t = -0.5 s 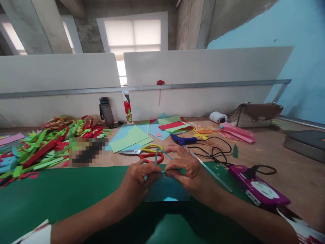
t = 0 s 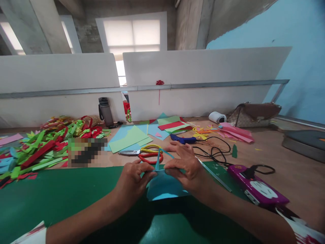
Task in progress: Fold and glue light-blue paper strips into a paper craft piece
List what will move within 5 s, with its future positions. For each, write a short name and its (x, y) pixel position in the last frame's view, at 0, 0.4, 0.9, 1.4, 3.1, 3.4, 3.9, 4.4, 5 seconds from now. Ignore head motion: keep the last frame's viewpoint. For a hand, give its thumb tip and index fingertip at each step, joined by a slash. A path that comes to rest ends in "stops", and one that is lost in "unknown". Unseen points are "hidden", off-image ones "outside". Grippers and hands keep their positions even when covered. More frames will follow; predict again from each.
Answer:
left hand: (155, 171)/(155, 175) (158, 176)/(158, 187) (153, 169)/(155, 177) (158, 172)/(162, 179) unknown
right hand: (167, 168)/(165, 174) (169, 170)/(165, 178) (170, 163)/(169, 169) (168, 169)/(165, 176) (172, 167)/(169, 176) (168, 167)/(166, 175) (166, 174)/(160, 180) (165, 174)/(161, 178) (168, 175)/(164, 181)

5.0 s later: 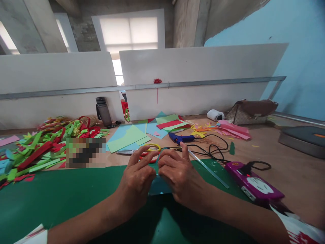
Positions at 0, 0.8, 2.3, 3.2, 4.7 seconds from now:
light-blue paper bag with handle: (160, 183) (161, 184) (159, 183) (154, 161) (155, 166)
left hand: (153, 169)/(159, 178) (154, 170)/(157, 167) (157, 169)/(164, 175) (126, 144)/(128, 137) (151, 166)/(149, 156)
right hand: (165, 173)/(162, 179) (167, 167)/(163, 170) (167, 172)/(158, 172) (170, 149)/(171, 158) (167, 160)/(163, 163)

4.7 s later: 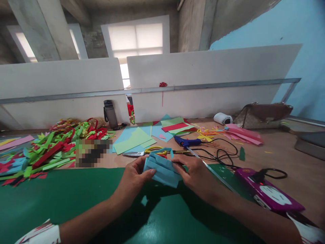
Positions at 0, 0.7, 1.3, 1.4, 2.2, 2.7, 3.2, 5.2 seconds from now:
light-blue paper bag with handle: (162, 169) (160, 170) (158, 172) (157, 172) (158, 164) (158, 165) (162, 170) (175, 171)
left hand: (158, 169)/(156, 159) (159, 170)/(160, 159) (154, 161)/(159, 159) (154, 161)/(159, 158) (147, 157)/(154, 158) (149, 158)/(153, 159) (154, 161)/(156, 160) (158, 171)/(161, 159)
right hand: (174, 164)/(170, 167) (169, 171)/(165, 163) (170, 171)/(160, 167) (169, 172)/(161, 166) (172, 168)/(165, 151) (177, 156)/(171, 152) (173, 159)/(170, 154) (175, 150)/(168, 153)

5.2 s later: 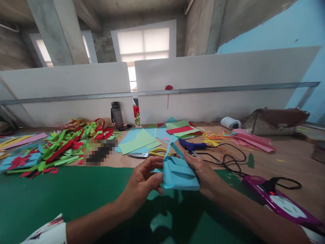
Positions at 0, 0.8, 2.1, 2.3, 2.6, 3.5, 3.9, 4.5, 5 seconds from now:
light-blue paper bag with handle: (180, 174) (171, 169) (168, 170) (169, 170) (169, 170) (171, 177) (171, 182) (171, 183) (171, 172)
left hand: (163, 172)/(166, 161) (167, 179)/(168, 168) (168, 179)/(168, 166) (169, 180)/(170, 168) (173, 184)/(172, 166) (160, 177)/(159, 169) (159, 181)/(160, 179) (161, 182)/(158, 183) (160, 170)/(160, 160)
right hand: (180, 153)/(173, 156) (188, 154)/(186, 141) (178, 172)/(172, 160) (184, 172)/(173, 160) (186, 171)/(174, 159) (181, 171)/(170, 161) (181, 172)/(170, 165) (181, 170)/(170, 164) (180, 166)/(171, 162)

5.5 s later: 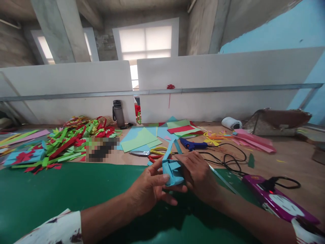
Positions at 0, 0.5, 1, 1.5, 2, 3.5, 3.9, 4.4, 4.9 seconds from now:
light-blue paper bag with handle: (173, 171) (172, 173) (172, 172) (172, 173) (171, 169) (172, 171) (165, 168) (166, 168) (168, 169)
left hand: (171, 178)/(174, 160) (170, 171)/(171, 160) (170, 171)/(171, 159) (166, 164)/(170, 160) (168, 168)/(157, 149) (165, 178)/(167, 159) (160, 172)/(162, 156) (160, 171)/(161, 156) (157, 170)/(162, 156)
right hand: (180, 167)/(174, 159) (179, 168)/(172, 160) (180, 166)/(173, 159) (181, 166)/(172, 160) (181, 163)/(173, 159) (171, 189)/(171, 156) (176, 175)/(170, 162) (179, 170)/(170, 161) (181, 168)/(171, 163)

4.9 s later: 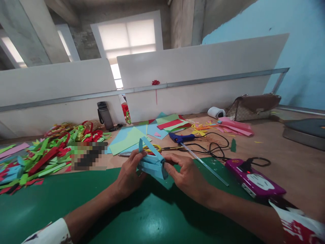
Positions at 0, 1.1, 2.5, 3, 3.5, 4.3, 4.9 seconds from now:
left hand: (144, 169)/(148, 154) (146, 170)/(149, 157) (146, 172)/(150, 157) (144, 171)/(146, 154) (148, 184)/(147, 157) (140, 175)/(142, 153) (137, 167)/(139, 153)
right hand: (165, 163)/(155, 160) (164, 167)/(162, 163) (163, 165)/(158, 154) (162, 168)/(158, 149) (164, 175)/(156, 154) (165, 170)/(156, 150) (167, 166)/(159, 153)

